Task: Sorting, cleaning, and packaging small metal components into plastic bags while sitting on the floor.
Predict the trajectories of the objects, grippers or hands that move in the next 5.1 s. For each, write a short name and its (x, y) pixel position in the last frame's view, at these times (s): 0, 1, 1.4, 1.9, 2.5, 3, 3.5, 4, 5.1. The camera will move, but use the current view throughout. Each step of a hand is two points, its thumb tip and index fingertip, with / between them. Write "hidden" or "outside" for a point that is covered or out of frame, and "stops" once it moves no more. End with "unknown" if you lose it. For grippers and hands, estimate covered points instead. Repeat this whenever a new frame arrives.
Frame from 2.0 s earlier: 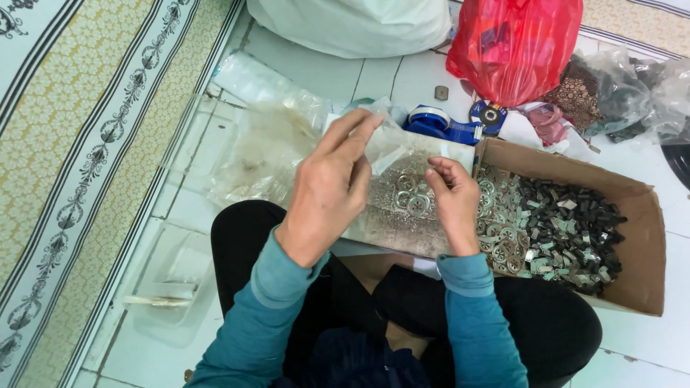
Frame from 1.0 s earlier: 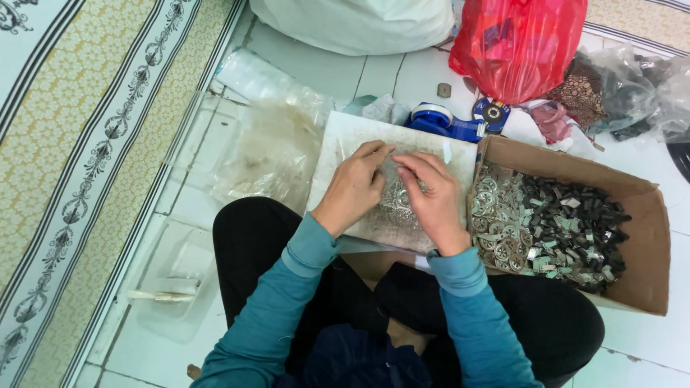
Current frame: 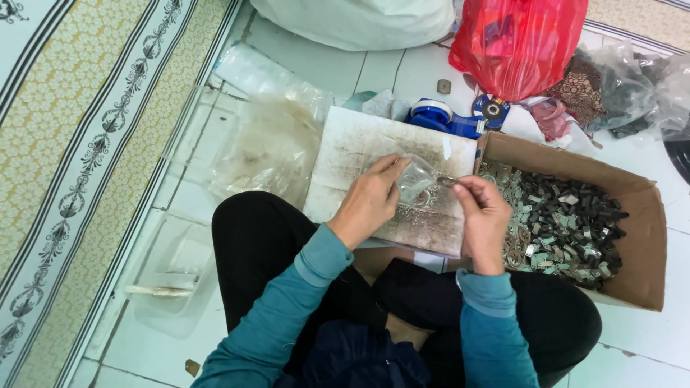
small clear plastic bag: (415, 179) (409, 161) (410, 165) (373, 119) (402, 160) (399, 158) (399, 139) (412, 153) (398, 128)
silver metal ring: hidden (424, 175) (436, 157) hidden hidden hidden hidden hidden hidden
silver metal ring: hidden hidden hidden hidden (425, 193) (419, 151) hidden hidden hidden
silver metal ring: hidden hidden hidden hidden hidden hidden (423, 193) (445, 154) hidden
left hand: (394, 185)/(410, 158) (387, 166)/(402, 137) (391, 167)/(404, 139) (351, 131)/(364, 88) (380, 166)/(392, 135) (374, 165)/(387, 132) (375, 141)/(390, 102) (389, 159)/(401, 125) (382, 135)/(390, 98)
right hand: (455, 188)/(458, 178) (423, 178)/(430, 166) (445, 162)/(452, 153) (438, 176)/(440, 167) (425, 200)/(430, 190) (425, 154)/(424, 145) (419, 200)/(426, 185) (452, 161)/(460, 151) (408, 201)/(416, 197)

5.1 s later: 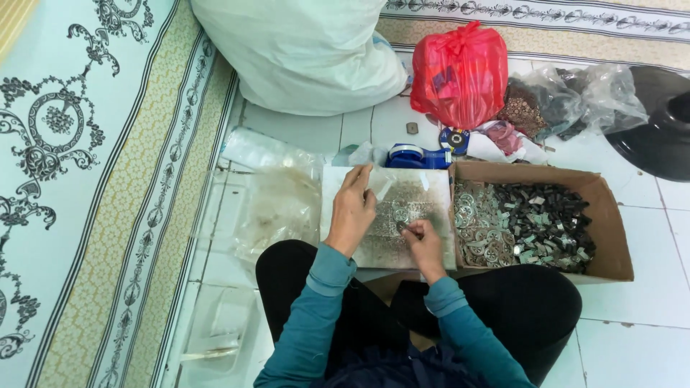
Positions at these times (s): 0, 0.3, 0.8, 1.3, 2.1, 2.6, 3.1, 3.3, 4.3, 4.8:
small clear plastic bag: (379, 183) (389, 187) (384, 165) (389, 203) (378, 195) (379, 193) (386, 176) (384, 182) (389, 199) (376, 215)
silver metal ring: (402, 226) (416, 186) hidden hidden hidden hidden hidden hidden hidden hidden
silver metal ring: hidden hidden hidden hidden hidden (407, 211) (399, 172) hidden hidden hidden
left hand: (369, 191)/(369, 163) (379, 195)/(380, 168) (366, 180)/(367, 144) (376, 212)/(375, 183) (366, 205)/(362, 171) (367, 201)/(364, 169) (377, 191)/(369, 162) (379, 194)/(369, 164) (318, 215)/(317, 199) (319, 216)/(319, 200)
right hand: (402, 231)/(409, 226) (420, 189)/(424, 181) (407, 213)/(414, 208) (412, 221)/(415, 219) (407, 193)/(408, 188) (405, 211)/(409, 204) (406, 181)/(412, 160) (381, 216)/(396, 180) (401, 182)/(395, 180) (392, 240)/(390, 239)

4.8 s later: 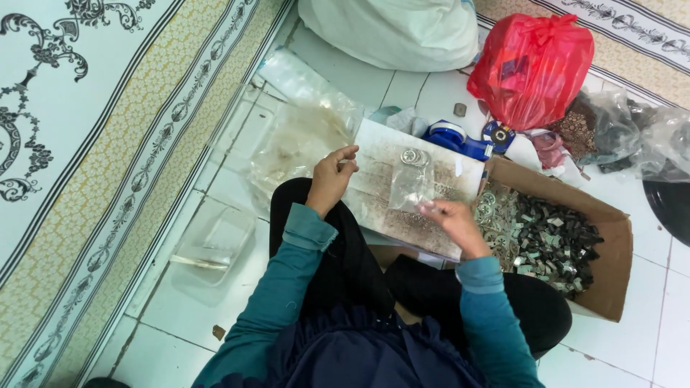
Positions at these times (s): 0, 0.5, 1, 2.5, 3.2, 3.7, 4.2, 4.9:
small clear plastic bag: (411, 180) (413, 182) (415, 192) (418, 190) (418, 199) (419, 195) (413, 194) (414, 204)
left hand: (352, 162)/(356, 147) (424, 194)/(438, 181) (422, 221)/(430, 196) (425, 220)/(434, 196) (404, 226)/(403, 223) (412, 222)/(420, 206) (404, 236)/(414, 215) (408, 233)/(406, 227)
right hand: (418, 210)/(416, 208) (405, 248)/(402, 237) (416, 256)/(409, 245) (431, 244)/(423, 222) (434, 232)/(433, 228) (427, 213)/(427, 206) (428, 214)/(425, 200) (422, 231)/(421, 227)

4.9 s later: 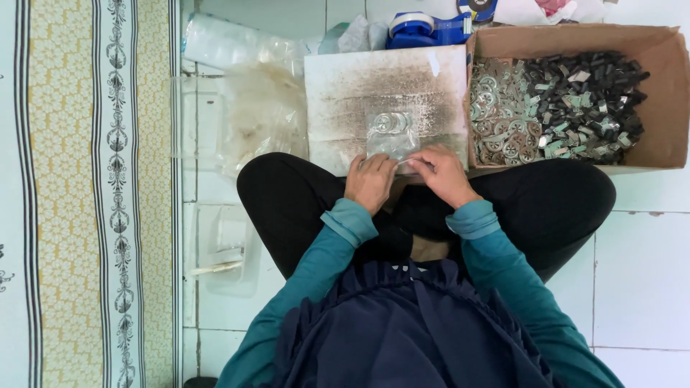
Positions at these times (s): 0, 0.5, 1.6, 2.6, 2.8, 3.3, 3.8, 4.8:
left hand: (397, 169)/(394, 162) (378, 145)/(371, 149) (397, 161)/(395, 156) (378, 160)/(378, 153) (381, 157)/(378, 153) (376, 150)/(365, 150) (377, 155)/(383, 147) (377, 145)/(385, 135)
right hand: (408, 162)/(406, 158) (407, 150)/(412, 147) (403, 162)/(405, 155) (409, 158)/(410, 152) (411, 153)/(412, 149) (411, 143)/(421, 138) (414, 149)/(413, 143) (409, 132)/(416, 129)

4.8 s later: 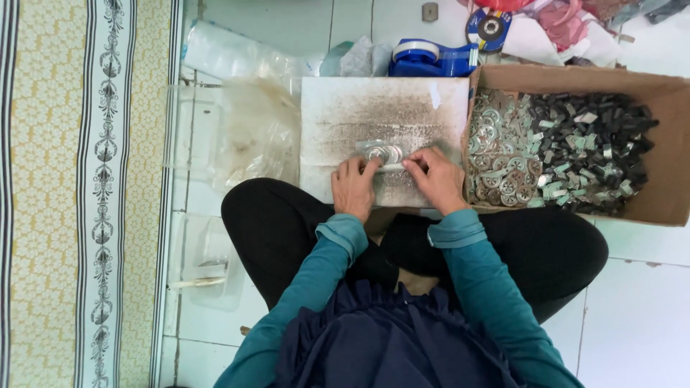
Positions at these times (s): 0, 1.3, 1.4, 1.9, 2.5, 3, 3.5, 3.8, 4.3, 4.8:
strip of clear tape: hidden hidden hidden (481, 63) (480, 59) (499, 31) (385, 149) (382, 149) (395, 153) hidden
right hand: (403, 163)/(411, 160) (460, 54)/(462, 53) (461, 54)/(465, 53) (479, 52)/(478, 51) (479, 61)/(488, 47) (493, 38)/(518, 5) (399, 173)/(371, 130) (396, 169)/(368, 131) (394, 169)/(385, 107) (399, 176)/(405, 153)

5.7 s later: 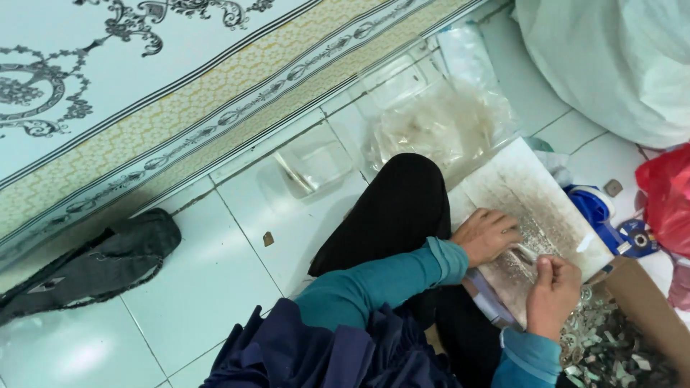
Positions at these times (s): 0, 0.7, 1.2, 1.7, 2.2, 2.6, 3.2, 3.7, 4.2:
small clear plastic bag: (525, 253) (322, 170) (304, 179) (299, 175) (307, 177) (306, 179) (307, 177) (309, 175) (334, 179)
rolled cream plastic packet: (293, 172) (293, 172) (293, 172) (293, 172) (299, 179) (299, 181) (302, 181) (304, 180) (328, 185)
small plastic packet of metal rings: (308, 168) (308, 168) (308, 168) (308, 168) (317, 174) (314, 175) (312, 173) (314, 170) (342, 176)
left hand: (513, 244)/(519, 238) (327, 159)/(320, 155) (302, 169)/(295, 170) (283, 159)/(289, 145) (301, 180)/(291, 174) (305, 177)/(294, 174) (310, 177)/(299, 179) (296, 177)/(280, 175) (453, 175)/(478, 168)
right hand: (546, 261)/(543, 262) (335, 173)/(341, 171) (319, 189)/(317, 185) (319, 193)/(316, 187) (313, 193)/(325, 171) (325, 190)/(321, 175) (323, 195)/(322, 175) (322, 180)/(320, 163) (502, 194)/(500, 178)

